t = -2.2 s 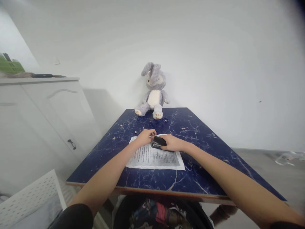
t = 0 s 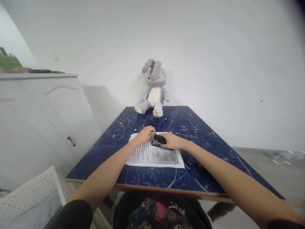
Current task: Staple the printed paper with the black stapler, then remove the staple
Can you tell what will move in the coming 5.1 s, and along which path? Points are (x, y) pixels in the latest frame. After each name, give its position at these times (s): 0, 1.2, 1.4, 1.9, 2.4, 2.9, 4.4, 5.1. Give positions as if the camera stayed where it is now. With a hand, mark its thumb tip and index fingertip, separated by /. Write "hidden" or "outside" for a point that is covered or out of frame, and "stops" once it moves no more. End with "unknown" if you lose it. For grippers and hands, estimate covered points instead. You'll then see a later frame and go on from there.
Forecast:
black stapler: (160, 141) (160, 141) (168, 130) (183, 133) (179, 138) (182, 141) (155, 142) (165, 141)
printed paper: (155, 152) (155, 152) (155, 152) (155, 152) (155, 152) (155, 152) (155, 152) (163, 147)
right hand: (162, 145)/(158, 142) (163, 146)/(159, 143) (168, 134)/(167, 131) (184, 137)/(183, 135) (178, 143)/(178, 138) (168, 132)/(169, 136) (154, 144)/(158, 143) (165, 146)/(167, 143)

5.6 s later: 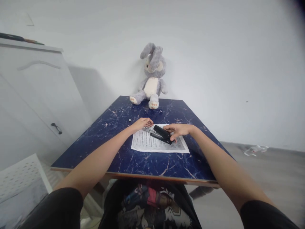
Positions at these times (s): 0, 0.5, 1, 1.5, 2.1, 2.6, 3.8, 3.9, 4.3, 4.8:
black stapler: (162, 134) (158, 126) (155, 125) (157, 122) (161, 132) (161, 132) (158, 131) (158, 131) (160, 130) (163, 128)
left hand: (152, 117)/(153, 124) (148, 113)/(151, 119) (147, 118)/(149, 119) (145, 120)/(148, 116) (156, 123)/(154, 116) (146, 113)/(146, 115) (148, 119)/(149, 120) (150, 120)/(150, 120) (152, 118)/(152, 118) (152, 122)/(153, 123)
right hand: (170, 141)/(165, 136) (162, 131)/(155, 125) (159, 126)/(151, 121) (164, 127)/(155, 119) (155, 125)/(156, 119) (162, 118)/(162, 116) (154, 135)/(156, 132) (155, 134)/(157, 133) (157, 131)/(159, 129) (161, 130)/(161, 129)

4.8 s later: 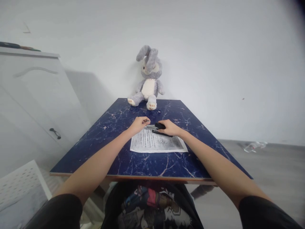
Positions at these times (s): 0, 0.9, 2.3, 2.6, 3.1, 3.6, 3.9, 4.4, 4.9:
black stapler: (161, 128) (161, 129) (181, 130) (181, 125) (161, 126) (156, 138) (160, 135) (182, 129) (180, 131)
printed paper: (157, 140) (157, 140) (179, 136) (179, 131) (160, 133) (155, 145) (151, 144) (150, 141) (149, 141)
left hand: (150, 123)/(151, 123) (150, 129)/(151, 128) (151, 127)/(151, 128) (151, 126)/(151, 128) (147, 119)/(148, 120) (148, 128)/(149, 125) (148, 129)/(149, 130) (146, 127)/(147, 128) (146, 126)/(148, 127)
right hand: (159, 130)/(159, 129) (159, 130)/(158, 128) (187, 132)/(180, 131) (183, 124)/(178, 123) (164, 126)/(157, 121) (158, 144)/(157, 138) (158, 142)/(154, 137) (181, 132)/(178, 130) (180, 136)/(178, 133)

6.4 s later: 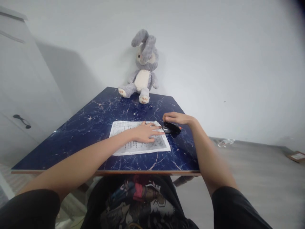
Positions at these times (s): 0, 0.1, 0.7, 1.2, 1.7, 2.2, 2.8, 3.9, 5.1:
black stapler: (172, 129) (172, 129) (168, 131) (167, 129) (173, 126) (169, 116) (152, 127) (153, 127) (147, 121)
left hand: (155, 140)/(165, 134) (155, 140)/(165, 135) (155, 140)/(165, 135) (155, 140)/(164, 134) (156, 140)/(162, 134) (154, 124)/(154, 126) (133, 116)/(134, 116) (139, 108)/(145, 117) (135, 109)/(144, 113)
right hand: (163, 118)/(164, 122) (163, 109)/(164, 119) (155, 116)/(158, 121) (152, 117)/(154, 122) (174, 131)/(170, 128) (166, 113)/(168, 115) (150, 130)/(153, 129) (163, 132)/(151, 128) (154, 124)/(143, 118)

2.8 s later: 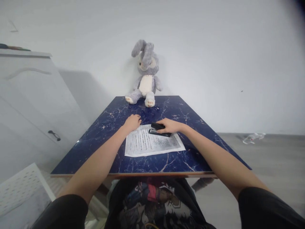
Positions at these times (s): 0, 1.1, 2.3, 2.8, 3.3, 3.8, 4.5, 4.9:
black stapler: (159, 129) (161, 129) (154, 123) (152, 125) (152, 124) (155, 129) stops
left hand: (141, 121)/(142, 120) (146, 113)/(152, 120) (142, 113)/(150, 116) (142, 114)/(148, 116) unknown
right hand: (158, 132)/(160, 130) (170, 133)/(159, 130) (162, 126)/(150, 121) (157, 123)/(149, 121) (159, 122)/(150, 120) (157, 133)/(153, 129) (155, 121)/(152, 120) (163, 114)/(162, 112)

